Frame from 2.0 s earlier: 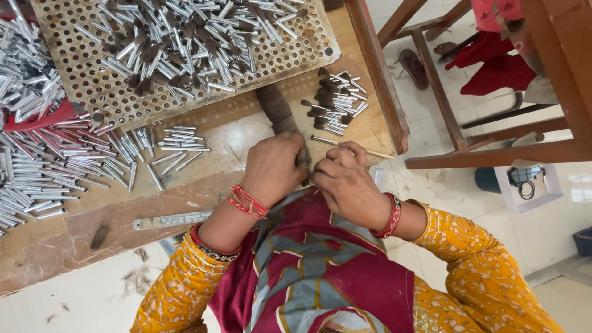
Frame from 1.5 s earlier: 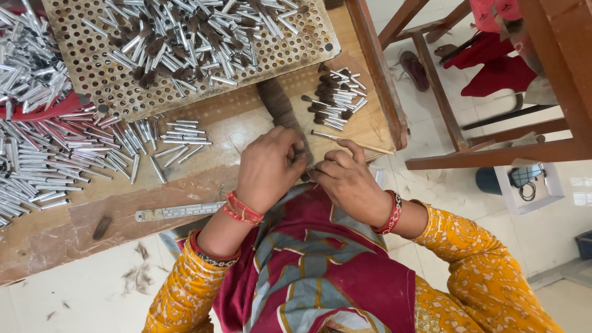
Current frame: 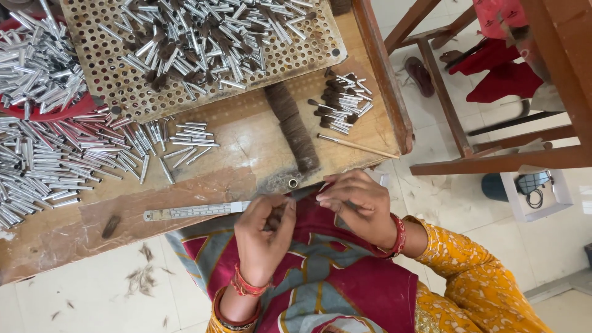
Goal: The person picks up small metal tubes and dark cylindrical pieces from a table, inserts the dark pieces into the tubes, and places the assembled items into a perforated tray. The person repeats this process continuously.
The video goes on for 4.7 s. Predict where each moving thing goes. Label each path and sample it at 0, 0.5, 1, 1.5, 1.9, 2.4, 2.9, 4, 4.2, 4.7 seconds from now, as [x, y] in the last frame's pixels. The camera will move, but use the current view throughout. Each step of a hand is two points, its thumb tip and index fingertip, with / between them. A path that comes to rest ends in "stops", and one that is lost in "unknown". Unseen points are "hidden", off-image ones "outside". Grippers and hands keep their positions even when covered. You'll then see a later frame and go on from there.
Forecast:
small brass cup mould: [293, 183] [304, 186] [304, 189] [298, 194] [301, 197] [302, 188] [298, 187] stops
tuft of brown bristles: [323, 192] [311, 186] [305, 187] [298, 193] [301, 195] [302, 186] [299, 186] [300, 185] [297, 183] [307, 182]
left hand: [294, 205]/[294, 204] [296, 193]/[295, 180] [295, 196]/[295, 185] [295, 204]/[280, 171] [295, 206]/[282, 174] [198, 170]/[189, 164] [194, 171]/[191, 168] [301, 194]/[287, 185] [297, 192]/[288, 186] [291, 192]/[287, 184]
right hand: [325, 205]/[322, 200] [317, 187]/[313, 182] [310, 198]/[304, 178] [310, 210]/[299, 189] [306, 207]/[298, 190] [306, 196]/[302, 183] [301, 196]/[298, 182] [309, 195]/[297, 178] [308, 193]/[298, 177] [301, 190]/[293, 175]

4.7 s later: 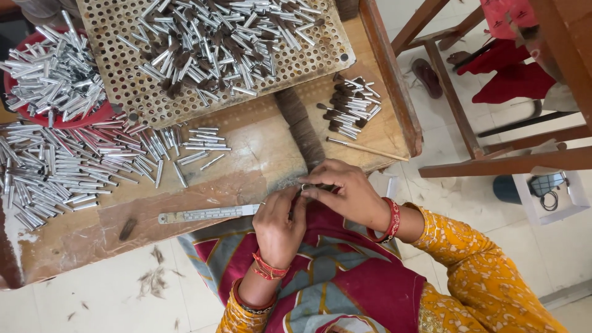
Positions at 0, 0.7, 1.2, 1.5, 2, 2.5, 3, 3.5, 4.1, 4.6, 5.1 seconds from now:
short silver tube: hidden hidden hidden hidden hidden hidden hidden [295, 214] [310, 219] [311, 222] [305, 213]
tuft of brown bristles: [314, 187] [314, 202] [318, 216] [318, 210] [311, 223] [322, 219] [322, 215] [316, 215] [317, 221] [316, 224] [311, 213]
left hand: [299, 197]/[295, 189] [312, 218]/[314, 207] [314, 219]/[320, 219] [304, 215]/[307, 214] [311, 223]/[311, 222] [238, 195]/[239, 186] [195, 164]/[190, 160] [285, 219]/[284, 210] [297, 216]/[295, 213] [297, 219]/[296, 216] [293, 215]/[289, 210]
right hand: [308, 195]/[301, 180] [326, 206]/[322, 201] [330, 217]/[325, 211] [344, 204]/[339, 197] [324, 231]/[314, 219] [332, 222]/[321, 215] [333, 216]/[323, 209] [326, 213]/[323, 209] [329, 223]/[326, 216] [324, 226]/[323, 218] [319, 221]/[312, 211]

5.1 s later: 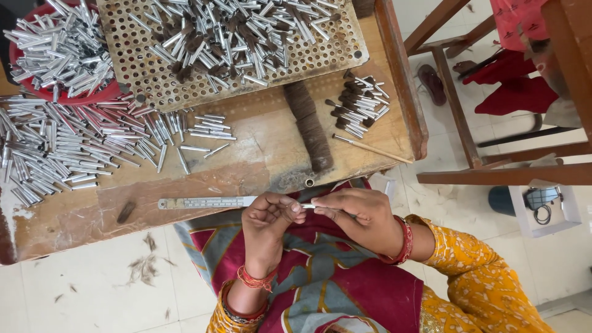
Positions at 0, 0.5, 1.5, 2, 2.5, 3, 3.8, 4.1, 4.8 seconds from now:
thin wooden stick with metal tip: [372, 149] [372, 149] [372, 149] [372, 149] [372, 149] [372, 149] [338, 203] [336, 204] [378, 147]
short silver tube: [307, 206] [310, 211] [310, 212] [312, 207] [332, 208] [250, 173] stops
silver metal ferrule tube: hidden hidden hidden hidden [283, 193] [298, 199] [295, 192] [303, 195] [311, 194]
tuft of brown bristles: [314, 206] hidden hidden hidden hidden hidden [284, 189] [290, 192] hidden
left hand: [296, 207]/[292, 203] [297, 210]/[294, 207] [298, 211]/[296, 206] [296, 212]/[292, 208] [280, 201]/[274, 197] [292, 203]/[295, 193] [294, 194]/[290, 189] [304, 200]/[295, 195] [312, 201]/[306, 195]
right hand: [322, 215]/[317, 204] [324, 217]/[314, 202] [329, 220]/[319, 207] [320, 227]/[319, 197] [345, 204]/[349, 199] [340, 192]/[341, 178] [349, 210]/[330, 199] [350, 210]/[330, 199] [331, 188]/[328, 175]

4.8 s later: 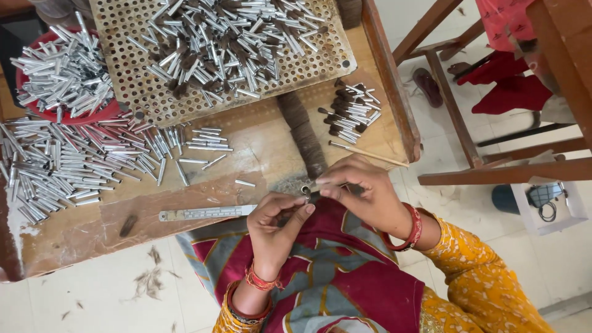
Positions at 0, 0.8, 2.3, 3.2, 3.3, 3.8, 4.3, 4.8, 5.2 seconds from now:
silver metal ferrule tube: [306, 201] [312, 200] [273, 206] hidden hidden hidden hidden hidden hidden
left hand: [309, 208]/[303, 202] [314, 211]/[308, 203] [237, 224]/[238, 204] [319, 166]/[320, 159] [319, 165]/[323, 160] [323, 172]/[321, 159] [321, 175]/[315, 166] [320, 172]/[313, 163] [318, 165]/[311, 157]
right hand: [326, 195]/[322, 181] [317, 200]/[317, 196] [288, 214]/[276, 204] [345, 192]/[333, 184] [347, 188]/[331, 178] [340, 187]/[334, 177] [339, 191]/[333, 181] [337, 191]/[337, 187] [336, 191]/[336, 186]

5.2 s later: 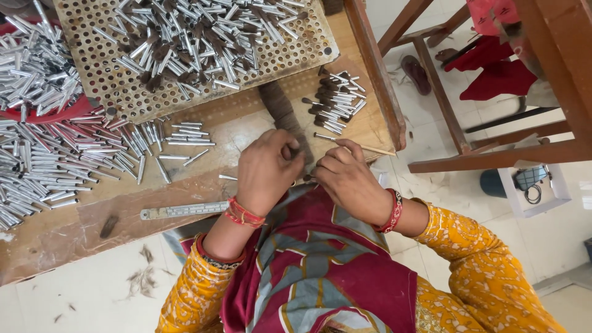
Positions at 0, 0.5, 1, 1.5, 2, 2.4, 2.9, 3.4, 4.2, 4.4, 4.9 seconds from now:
small brass cup mould: [290, 181] [290, 181] [290, 181] [290, 181] [301, 180] [299, 182] [298, 186] [300, 189] [297, 180] stops
short silver tube: [228, 178] [228, 178] [228, 178] [228, 178] [228, 178] [228, 178] [228, 178] [228, 178] [222, 169] stops
tuft of brown bristles: [308, 173] [285, 194] [304, 209] [305, 215] [309, 179] [304, 182] [298, 186] [300, 188] [297, 179] stops
left hand: [299, 158]/[291, 150] [281, 198]/[272, 194] [300, 210]/[300, 209] [301, 218]/[303, 219] [293, 187]/[291, 175] [294, 189]/[293, 177] [293, 194]/[279, 174] [290, 199]/[279, 168] [230, 182]/[226, 175] [267, 195]/[259, 187] [298, 192]/[287, 182]
right hand: [319, 184]/[319, 179] [327, 196]/[317, 184] [317, 217]/[312, 205] [320, 218]/[312, 212] [315, 180]/[311, 176] [312, 188]/[303, 177] [310, 201]/[298, 179] [303, 200]/[296, 184] [300, 188]/[295, 173] [299, 192]/[295, 176] [308, 187]/[298, 171]

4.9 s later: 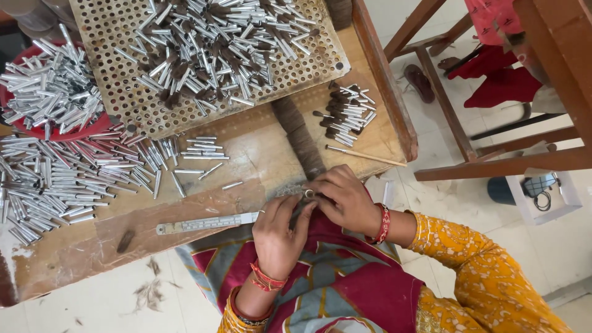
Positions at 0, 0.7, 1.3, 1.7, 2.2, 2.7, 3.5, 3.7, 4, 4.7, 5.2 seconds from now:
short silver tube: [232, 185] [232, 185] [232, 185] [232, 185] [232, 185] [232, 185] [232, 185] [232, 185] [232, 185] [304, 227] [311, 227]
tuft of brown bristles: [309, 192] [310, 194] [316, 189] [313, 190] [314, 206] [316, 219] [317, 223] [313, 226] [318, 222] [311, 226] [317, 229]
left hand: [308, 205]/[297, 196] [312, 202]/[298, 192] [303, 199]/[297, 190] [304, 201]/[299, 191] [311, 215]/[317, 209] [314, 220]/[320, 222] [311, 225]/[312, 222] [309, 227]/[313, 225] [254, 203]/[253, 198] [297, 221]/[295, 213] [302, 222]/[299, 219]
right hand: [317, 200]/[308, 184] [318, 200]/[307, 184] [315, 205]/[304, 178] [309, 196]/[304, 187] [325, 207]/[319, 203] [329, 217]/[323, 213] [326, 230]/[315, 218] [326, 231]/[317, 225] [334, 225]/[319, 219] [330, 229]/[322, 222] [329, 228]/[322, 222]

